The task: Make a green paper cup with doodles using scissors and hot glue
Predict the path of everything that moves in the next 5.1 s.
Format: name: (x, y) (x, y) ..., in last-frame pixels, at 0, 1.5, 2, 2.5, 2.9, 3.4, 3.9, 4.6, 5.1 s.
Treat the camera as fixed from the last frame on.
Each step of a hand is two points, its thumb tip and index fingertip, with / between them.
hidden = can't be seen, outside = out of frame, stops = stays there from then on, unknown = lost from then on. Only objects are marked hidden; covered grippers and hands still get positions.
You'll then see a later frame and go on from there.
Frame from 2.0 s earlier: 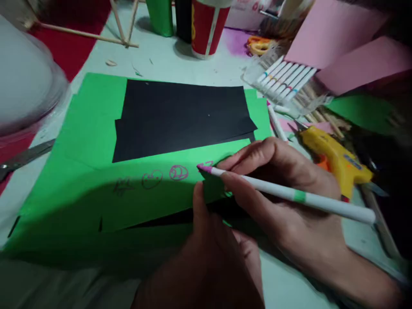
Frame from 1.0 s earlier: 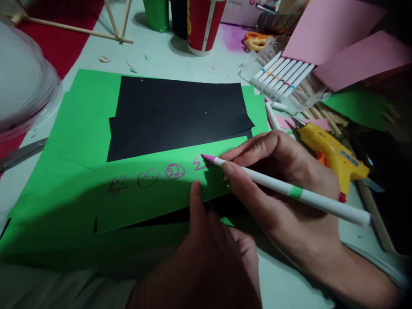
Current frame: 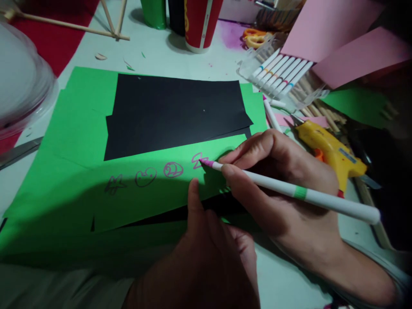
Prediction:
white marker with pink tip and green band: (285, 188) (295, 189) (298, 191) (311, 195) (306, 191) (325, 192) (318, 192) (322, 202) (301, 198)
left hand: (233, 234)/(220, 243) (226, 233)/(221, 252) (225, 236)/(220, 249) (226, 236)/(220, 250) (230, 239)/(221, 247) (230, 236)/(216, 248) (231, 238)/(217, 246) (233, 237)/(217, 246) (235, 238)/(222, 233)
right hand: (211, 178)/(234, 177) (229, 163)/(245, 173) (229, 164)/(246, 176) (239, 169)/(255, 179) (233, 168)/(252, 178) (243, 166)/(266, 181) (238, 169)/(261, 179) (239, 179)/(258, 185) (220, 182)/(247, 186)

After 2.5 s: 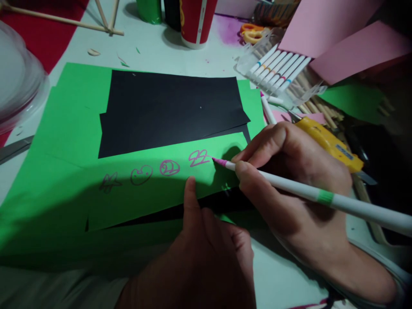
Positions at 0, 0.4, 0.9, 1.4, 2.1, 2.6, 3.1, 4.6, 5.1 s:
white marker with pink tip and green band: (308, 191) (302, 187) (321, 188) (314, 188) (318, 198) (298, 194) (295, 198) (266, 197) (316, 179)
left hand: (223, 233)/(218, 248) (228, 237)/(218, 244) (227, 233)/(214, 246) (229, 236)/(214, 244) (231, 235)/(214, 244) (233, 235)/(220, 230) (232, 232)/(226, 216) unknown
right hand: (236, 167)/(251, 176) (230, 165)/(248, 175) (239, 163)/(263, 178) (235, 167)/(258, 175) (236, 176)/(255, 182) (217, 180)/(243, 183) (222, 177)/(240, 183) (208, 182)/(218, 184) (236, 153)/(255, 169)

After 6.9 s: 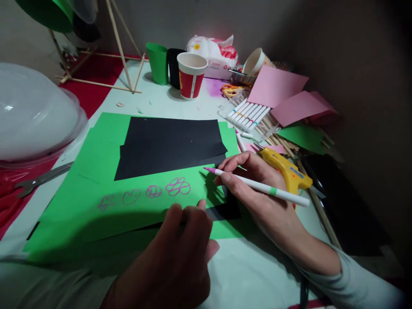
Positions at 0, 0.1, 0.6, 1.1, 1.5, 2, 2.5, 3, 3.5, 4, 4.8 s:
white marker with pink tip and green band: (259, 186) (261, 185) (260, 190) (254, 195) (251, 198) (253, 199) (252, 201) (245, 199) (249, 201) (253, 203) (262, 203)
left hand: (217, 236)/(203, 218) (216, 237)/(202, 218) (207, 234)/(207, 210) (207, 232)/(206, 209) (202, 233)/(206, 208) (204, 232)/(205, 209) (204, 233)/(206, 208) (206, 232)/(206, 208) (204, 235)/(206, 211) (209, 230)/(207, 206) (211, 232)/(208, 209)
right hand: (221, 172)/(229, 175) (223, 172)/(232, 178) (222, 176)/(228, 184) (216, 181)/(223, 190) (212, 182)/(221, 191) (215, 182)/(221, 192) (214, 183)/(219, 194) (209, 187)/(214, 192) (212, 185)/(220, 192) (215, 189)/(222, 200) (220, 187)/(229, 197)

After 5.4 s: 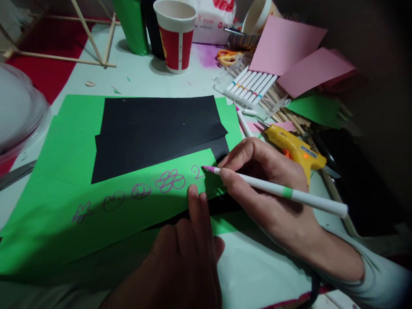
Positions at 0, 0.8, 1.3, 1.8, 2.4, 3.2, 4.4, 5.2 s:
white marker with pink tip and green band: (273, 188) (264, 189) (265, 189) (280, 197) (286, 192) (289, 191) (264, 181) (256, 185)
right hand: (220, 170)/(231, 181) (216, 175)/(224, 181) (218, 169)/(229, 179) (224, 175)/(236, 186) (227, 178)/(242, 186) (231, 174)/(245, 184) (215, 164)/(228, 173) (208, 170)/(219, 176)

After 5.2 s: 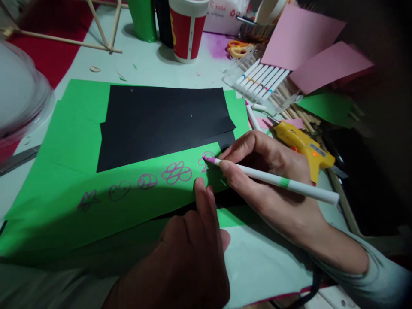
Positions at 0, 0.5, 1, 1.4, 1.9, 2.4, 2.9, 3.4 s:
white marker with pink tip and green band: (270, 179) (278, 183) (269, 179) (261, 178) (267, 184) (277, 185) (278, 185) (276, 188)
right hand: (219, 162)/(230, 169) (223, 163)/(234, 175) (216, 162)/(227, 169) (211, 167)/(222, 169) (214, 170)/(226, 180) (222, 168)/(234, 180) (223, 169)/(234, 177) (220, 171)/(233, 183)

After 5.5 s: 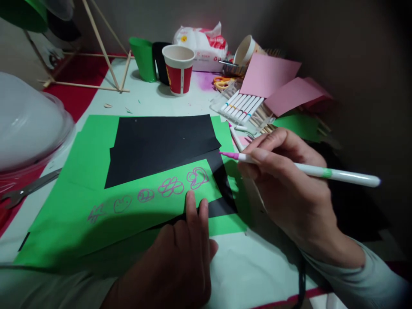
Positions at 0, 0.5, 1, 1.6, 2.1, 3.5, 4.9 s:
white marker with pink tip and green band: (305, 170) (321, 161) (289, 169) (264, 157) (245, 160) (241, 161) (259, 163)
green paper strip with doodles: (148, 200) (158, 190) (164, 184) (159, 200) (172, 187) (173, 184) (168, 182)
left hand: (203, 230)/(208, 203) (208, 237)/(215, 206) (210, 236)/(224, 204) (208, 252)/(220, 219) (127, 200)/(139, 202) (131, 213)/(164, 201) (145, 210)/(162, 203)
right hand: (253, 151)/(266, 167) (268, 144)/(280, 129) (249, 151)/(249, 152) (267, 146)/(250, 142) (248, 149)/(232, 158) (245, 152)/(229, 153) (268, 136)/(259, 141)

